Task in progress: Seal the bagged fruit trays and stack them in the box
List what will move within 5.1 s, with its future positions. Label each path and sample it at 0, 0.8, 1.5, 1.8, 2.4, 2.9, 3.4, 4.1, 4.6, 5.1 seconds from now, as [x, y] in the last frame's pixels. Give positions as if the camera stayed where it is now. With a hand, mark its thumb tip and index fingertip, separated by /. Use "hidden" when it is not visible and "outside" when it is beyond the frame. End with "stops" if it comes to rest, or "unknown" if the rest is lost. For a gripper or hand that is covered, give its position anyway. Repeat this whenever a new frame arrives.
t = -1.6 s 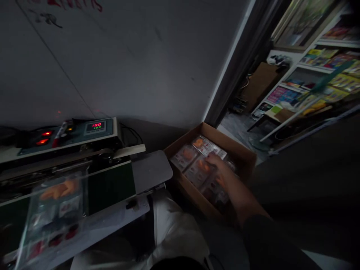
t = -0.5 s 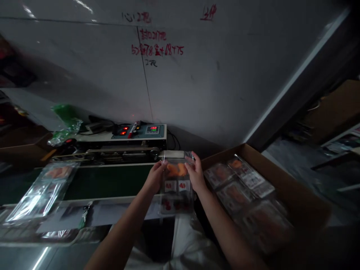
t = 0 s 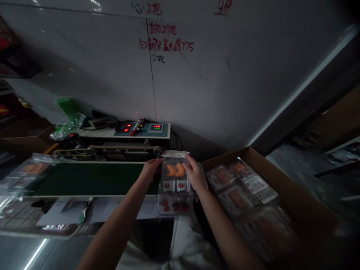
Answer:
bagged fruit tray: [174, 186] [160, 186] [122, 187] [122, 187] [122, 187] [122, 187] [122, 187] hidden hidden hidden
bagged fruit tray: [267, 232] [267, 232] [267, 232] [269, 233] hidden [185, 188] [175, 187] [160, 184] [133, 185] [133, 185]
left hand: [164, 158]/[163, 160] [153, 155]/[153, 160] [94, 186]/[95, 189] unknown
right hand: [184, 164]/[185, 155] [174, 162]/[178, 156] [260, 201]/[259, 202] [284, 221]/[283, 224] [270, 161]/[261, 159] [191, 164]/[190, 155] [188, 165]/[188, 157] [176, 163]/[177, 155] [222, 175]/[221, 172] [286, 214]/[286, 217]

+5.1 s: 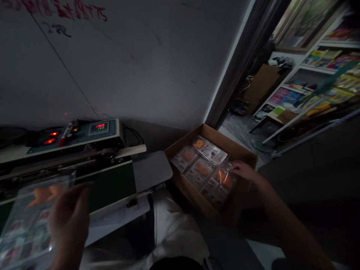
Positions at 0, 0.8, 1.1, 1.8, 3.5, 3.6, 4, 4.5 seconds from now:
bagged fruit tray: [219, 185] [138, 183] [137, 184] [134, 183] [25, 222] stops
bagged fruit tray: hidden [217, 188] [217, 188] [217, 188] hidden [219, 184] [182, 161] [139, 185]
left hand: [101, 186]/[100, 182] [135, 167]/[134, 165] [118, 162]/[120, 165] [117, 161]/[117, 163] unknown
right hand: [230, 168]/[230, 171] [149, 158]/[153, 142] unknown

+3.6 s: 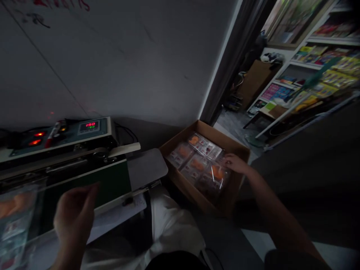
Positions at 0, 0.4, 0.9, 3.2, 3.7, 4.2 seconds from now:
bagged fruit tray: [214, 178] [173, 156] [134, 183] [16, 224] stops
bagged fruit tray: [195, 167] [195, 167] [195, 167] [195, 167] [183, 152] [129, 183]
left hand: [110, 185]/[102, 186] [175, 162]/[167, 136] [118, 163]/[120, 163] unknown
right hand: [223, 161]/[225, 162] [191, 134]/[189, 132] [144, 157]/[144, 147] [205, 157]/[206, 158] [194, 122]/[194, 125] [146, 157]/[149, 144]

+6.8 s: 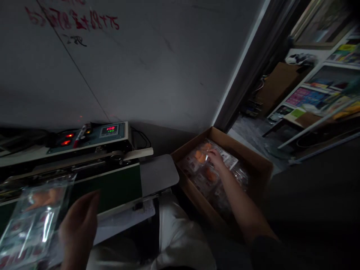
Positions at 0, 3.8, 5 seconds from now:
bagged fruit tray: [196, 160] [40, 216] [40, 216]
bagged fruit tray: hidden [193, 161] [142, 187]
left hand: [109, 193]/[108, 189] [96, 204]/[97, 200] [128, 165]/[129, 167]
right hand: [209, 148]/[210, 151] [202, 152]/[203, 153] [155, 164]/[154, 153]

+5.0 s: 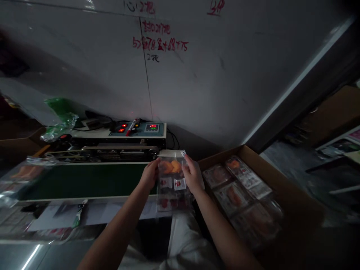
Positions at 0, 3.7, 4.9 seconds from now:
bagged fruit tray: [172, 183] [23, 181] hidden
bagged fruit tray: hidden [175, 188] [156, 183]
left hand: [162, 159]/[161, 162] [164, 161]/[163, 162] [149, 156]/[150, 159]

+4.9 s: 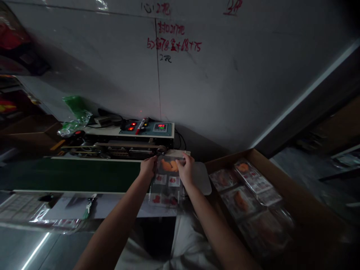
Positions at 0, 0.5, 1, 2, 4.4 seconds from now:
bagged fruit tray: [166, 181] [146, 181] [146, 181] [146, 181] hidden
bagged fruit tray: [241, 202] [241, 202] [239, 201] [184, 183] [124, 176]
bagged fruit tray: [267, 232] [267, 232] [267, 232] [267, 232] [275, 224]
left hand: [156, 155]/[157, 158] [125, 170]/[124, 168] [146, 182]/[145, 178] [176, 167]/[173, 166] [174, 180]/[172, 174]
right hand: [178, 160]/[182, 154] [201, 175]/[202, 171] [251, 192]/[251, 194] unknown

